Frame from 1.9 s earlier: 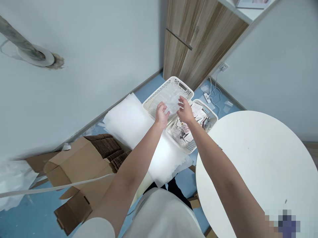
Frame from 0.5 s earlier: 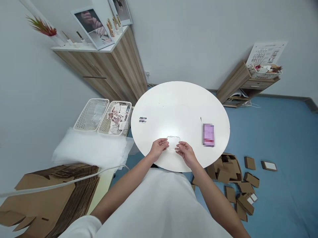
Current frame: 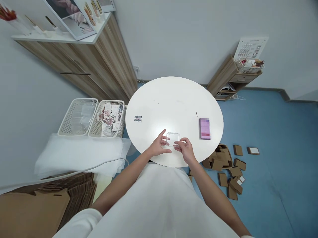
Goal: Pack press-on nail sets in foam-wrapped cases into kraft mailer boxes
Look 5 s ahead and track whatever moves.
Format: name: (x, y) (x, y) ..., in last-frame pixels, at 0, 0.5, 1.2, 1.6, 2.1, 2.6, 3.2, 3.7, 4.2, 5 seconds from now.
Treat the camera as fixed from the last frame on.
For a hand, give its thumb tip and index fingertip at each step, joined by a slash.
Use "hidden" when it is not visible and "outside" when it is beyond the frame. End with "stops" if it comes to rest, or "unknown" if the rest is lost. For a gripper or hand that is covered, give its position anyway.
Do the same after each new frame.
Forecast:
clear plastic hinged case: (172, 139) (169, 143) (176, 142) (179, 144) (179, 143) (180, 144) (180, 141) (180, 139) (181, 137) (181, 136)
left hand: (171, 151)/(167, 130) (166, 152)/(168, 136) (173, 154)/(173, 133) (178, 156)/(176, 135) (180, 154)/(177, 136) (180, 154)/(178, 137) (180, 151)/(178, 134) (181, 148)/(178, 131) (183, 147)/(181, 131) (180, 143)/(177, 127)
right hand: (179, 141)/(181, 142) (174, 148)/(176, 145) (180, 151)/(178, 141) (183, 153)/(180, 143) (183, 152)/(181, 142) (183, 152)/(183, 143) (182, 149)/(183, 141) (183, 147)/(180, 137) (182, 146)/(181, 136) (181, 142)/(182, 133)

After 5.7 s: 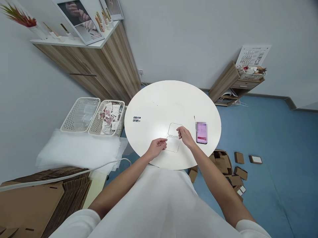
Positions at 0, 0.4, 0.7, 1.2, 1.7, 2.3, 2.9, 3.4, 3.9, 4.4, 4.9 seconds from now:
left hand: (167, 144)/(167, 141) (166, 144)/(167, 141) (166, 145)/(166, 143) (166, 145)/(167, 142) (167, 145)/(167, 141) (168, 146)/(168, 141) (158, 146)/(157, 140) (131, 125)/(132, 119) (134, 123)/(134, 116) stops
right hand: (181, 128)/(177, 131) (184, 132)/(179, 132) (181, 151)/(179, 142) (180, 150)/(178, 143) (179, 149)/(177, 142) (179, 149)/(176, 142) (180, 148)/(179, 141) (152, 135)/(151, 130) (140, 124)/(142, 117) stops

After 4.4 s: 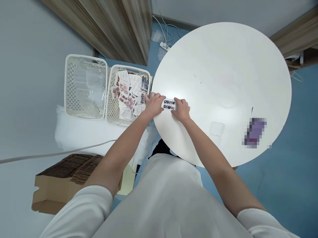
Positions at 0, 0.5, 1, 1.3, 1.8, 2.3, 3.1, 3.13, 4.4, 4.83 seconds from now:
card of dark press-on nails: (169, 104) (170, 105) (179, 113) (199, 129) (214, 148) (214, 141) (214, 141) (214, 142) (216, 144) (215, 145)
left hand: (164, 108)/(166, 99) (163, 109)/(166, 101) (173, 118)/(175, 105) (191, 135)/(196, 121) (208, 153)/(211, 140) (208, 146)/(211, 135) (207, 146)/(211, 134) (207, 146)/(211, 134) (208, 148)/(209, 144) (210, 149)/(213, 144)
right hand: (173, 111)/(175, 99) (173, 113)/(175, 99) (182, 120)/(187, 104) (202, 137)/(207, 123) (216, 153)/(218, 141) (215, 146)/(217, 135) (216, 147)/(218, 136) (216, 147)/(218, 136) (224, 146)/(220, 137) (221, 148)/(217, 138)

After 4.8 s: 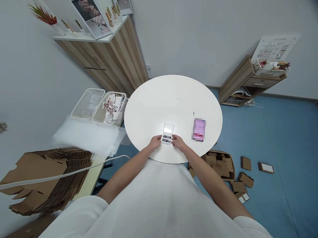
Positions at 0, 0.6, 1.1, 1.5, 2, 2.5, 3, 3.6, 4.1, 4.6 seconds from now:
clear plastic hinged case: (167, 134) (167, 134) (163, 134) (161, 134) (159, 136) (159, 138) (161, 140) (162, 139) (159, 139) (152, 136)
card of dark press-on nails: (166, 139) (166, 139) (160, 140) (157, 139) (157, 136) (158, 138) (159, 140) (160, 139) (158, 138) (151, 135)
left hand: (162, 142)/(165, 139) (161, 139)/(161, 136) (153, 140)/(155, 136) (151, 140)/(152, 136) (151, 136)/(153, 134) (151, 141)/(153, 135) (153, 142)/(155, 137) (153, 142)/(154, 137) (153, 146)/(155, 131) (148, 142)/(148, 129)
right hand: (172, 143)/(171, 135) (173, 143)/(173, 136) (171, 132)/(171, 129) (167, 131)/(168, 129) (166, 134)/(165, 132) (162, 142)/(166, 137) (163, 145)/(167, 143) (164, 145)/(168, 143) (163, 142)/(165, 134) (156, 141)/(157, 129)

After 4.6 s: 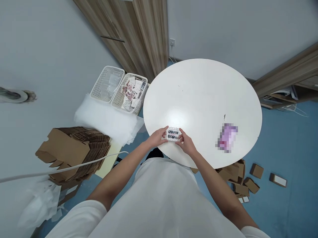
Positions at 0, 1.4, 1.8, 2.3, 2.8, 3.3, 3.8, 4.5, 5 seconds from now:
clear plastic hinged case: (173, 134) (156, 106) (154, 104) stops
card of dark press-on nails: (173, 134) (154, 105) stops
left hand: (168, 142)/(170, 126) (149, 108)/(152, 98) (146, 106)/(147, 97) (129, 139)/(128, 135) (119, 142)/(114, 139) (117, 138)/(118, 137) (103, 134)/(110, 134) (106, 144)/(109, 141) (113, 141)/(117, 140)
right hand: (177, 142)/(179, 128) (154, 111)/(161, 102) (153, 115)/(160, 106) (144, 131)/(141, 128) (124, 139)/(119, 131) (117, 136)/(119, 135) (113, 136)/(114, 135) (123, 127)/(128, 122) (125, 121)/(126, 118)

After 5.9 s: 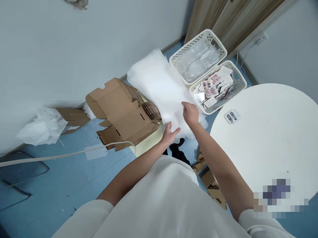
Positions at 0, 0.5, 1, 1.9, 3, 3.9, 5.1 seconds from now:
clear plastic hinged case: (232, 117) (232, 117) (232, 117) (232, 117) (232, 117) (232, 118) (239, 168)
card of dark press-on nails: (232, 117) (232, 117) (232, 117) (232, 117) (232, 117) (231, 117) (237, 169)
thin white foam sheet: (179, 112) (181, 122) (219, 149) (248, 167) (244, 160) (248, 163) (248, 163)
left hand: (178, 128)/(173, 122) (168, 111)/(171, 109) (224, 147)/(220, 128) (244, 165)/(245, 148) (229, 172)/(236, 163) (225, 122)/(226, 113) (230, 169)/(236, 165)
right hand: (186, 108)/(181, 104) (197, 134)/(191, 132) (241, 168)/(246, 157) (265, 189)/(270, 185) (246, 181)/(250, 172) (233, 133)/(237, 124) (238, 183)/(240, 176)

